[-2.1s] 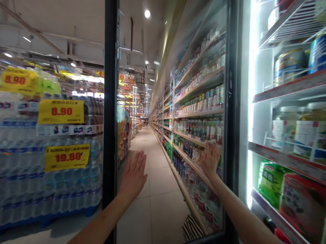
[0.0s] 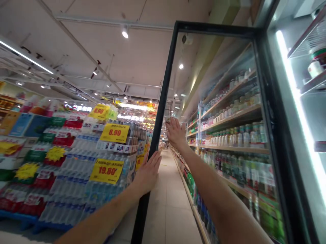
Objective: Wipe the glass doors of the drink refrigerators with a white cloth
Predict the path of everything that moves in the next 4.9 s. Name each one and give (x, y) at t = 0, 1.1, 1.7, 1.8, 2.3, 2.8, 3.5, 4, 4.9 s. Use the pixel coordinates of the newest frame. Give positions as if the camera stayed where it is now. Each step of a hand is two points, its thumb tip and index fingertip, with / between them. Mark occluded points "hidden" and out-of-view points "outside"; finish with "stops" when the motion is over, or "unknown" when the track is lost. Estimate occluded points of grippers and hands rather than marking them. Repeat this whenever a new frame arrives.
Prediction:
white cloth: (171, 124) (231, 144) (264, 158) (247, 154) (270, 164) (197, 191) (175, 202) (174, 194) (185, 221)
left hand: (159, 172)/(162, 157) (171, 162)/(168, 148) (174, 166)/(167, 148) (174, 166)/(167, 148) (176, 169)/(169, 152) (171, 201)/(168, 178) (178, 216)/(178, 199) (171, 189)/(172, 187) (184, 242)/(191, 227)
right hand: (168, 132)/(165, 124) (224, 150)/(226, 141) (254, 159)/(257, 152) (239, 159)/(241, 150) (261, 168)/(261, 159) (199, 207)/(192, 194) (170, 222)/(167, 206) outside/(191, 234) (206, 216)/(206, 202)

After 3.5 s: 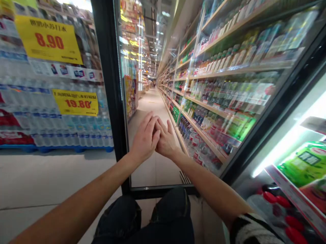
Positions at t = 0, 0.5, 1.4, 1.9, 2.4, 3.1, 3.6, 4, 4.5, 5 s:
white cloth: (156, 123) (153, 114) (166, 136) (158, 85) (158, 63) (176, 100) (177, 79) (167, 74) (223, 105) (196, 123)
left hand: (158, 133)/(159, 119) (150, 109)/(152, 108) (165, 148)/(172, 139) (158, 101)/(166, 89) (160, 79)/(166, 57) (172, 112)/(182, 102) (173, 89)/(183, 64) (158, 103)/(155, 77) (154, 119)/(152, 97) (150, 126)/(149, 108)
right hand: (151, 138)/(148, 127) (179, 149)/(171, 143) (187, 131)/(190, 120) (187, 134)/(188, 123) (187, 136)/(189, 126) (188, 137)/(189, 126) (187, 125)/(191, 110) (161, 92)/(161, 74) (209, 111)/(216, 97) (190, 134)/(189, 122)

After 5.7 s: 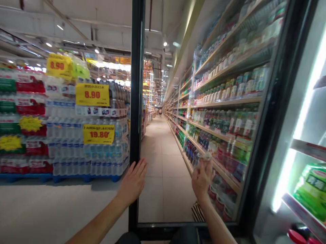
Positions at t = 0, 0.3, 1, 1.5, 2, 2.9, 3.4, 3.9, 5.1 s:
white cloth: (206, 159) (160, 168) (153, 174) (175, 178) (186, 178) (230, 164) (240, 164) (228, 160) (180, 154)
left hand: (143, 178)/(149, 164) (139, 188)/(145, 173) (136, 184)/(140, 169) (155, 185)/(158, 171) (171, 184)/(175, 170) (175, 177)/(181, 163) (175, 176)/(180, 163) (174, 176)/(180, 163) (146, 174)/(149, 157)
right hand: (196, 168)/(200, 157) (160, 177)/(156, 165) (158, 188)/(148, 178) (179, 192)/(171, 180) (187, 191)/(182, 178) (219, 169)/(224, 160) (230, 168)/(234, 160) (223, 170)/(222, 160) (180, 166)/(176, 156)

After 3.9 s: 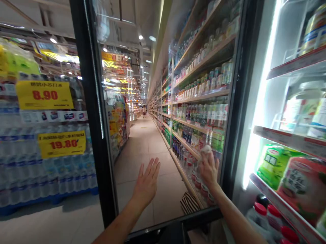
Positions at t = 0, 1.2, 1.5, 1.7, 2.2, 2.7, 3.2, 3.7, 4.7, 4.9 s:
white cloth: (206, 152) (159, 154) (186, 142) (151, 157) (161, 151) (167, 141) (124, 125) (123, 123) (201, 132) (202, 136)
left hand: (155, 179)/(160, 164) (121, 185)/(123, 164) (125, 183)/(125, 165) (123, 184)/(125, 165) (124, 184)/(125, 165) (125, 185)/(126, 165) (106, 177)/(100, 159) (108, 172)/(105, 153) (137, 164)/(136, 146) (142, 162)/(141, 144)
right hand: (202, 162)/(201, 153) (160, 168)/(155, 158) (178, 151)/(182, 141) (152, 171)/(146, 160) (157, 166)/(154, 154) (162, 153)/(162, 140) (122, 144)/(116, 131) (122, 143)/(115, 130) (194, 142)/(195, 133) (194, 146)/(197, 136)

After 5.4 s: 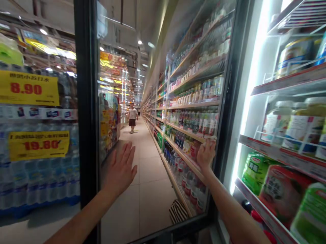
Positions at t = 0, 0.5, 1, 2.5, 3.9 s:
white cloth: (210, 142) (219, 133) (201, 135) (141, 142) (169, 162)
left hand: (136, 164)/(135, 146) (129, 159)/(128, 141) (125, 161)/(125, 143) (115, 177)/(117, 157) (136, 181)/(142, 165)
right hand: (203, 146)/(206, 138) (212, 136)/(214, 129) (196, 140)/(196, 132) (142, 160)/(136, 148) (169, 176)/(164, 166)

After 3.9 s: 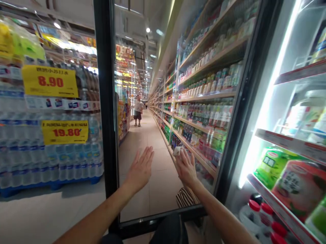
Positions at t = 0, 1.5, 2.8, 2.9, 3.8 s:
white cloth: (179, 152) (181, 162) (161, 152) (176, 142) (154, 139)
left hand: (149, 167)/(153, 153) (152, 178)/(159, 163) (142, 173)/(148, 159) (138, 169)/(142, 154) (136, 150)/(133, 135)
right hand: (179, 165)/(174, 155) (178, 177)/(175, 165) (165, 164)/(159, 155) (175, 154)/(172, 144) (156, 150)/(151, 140)

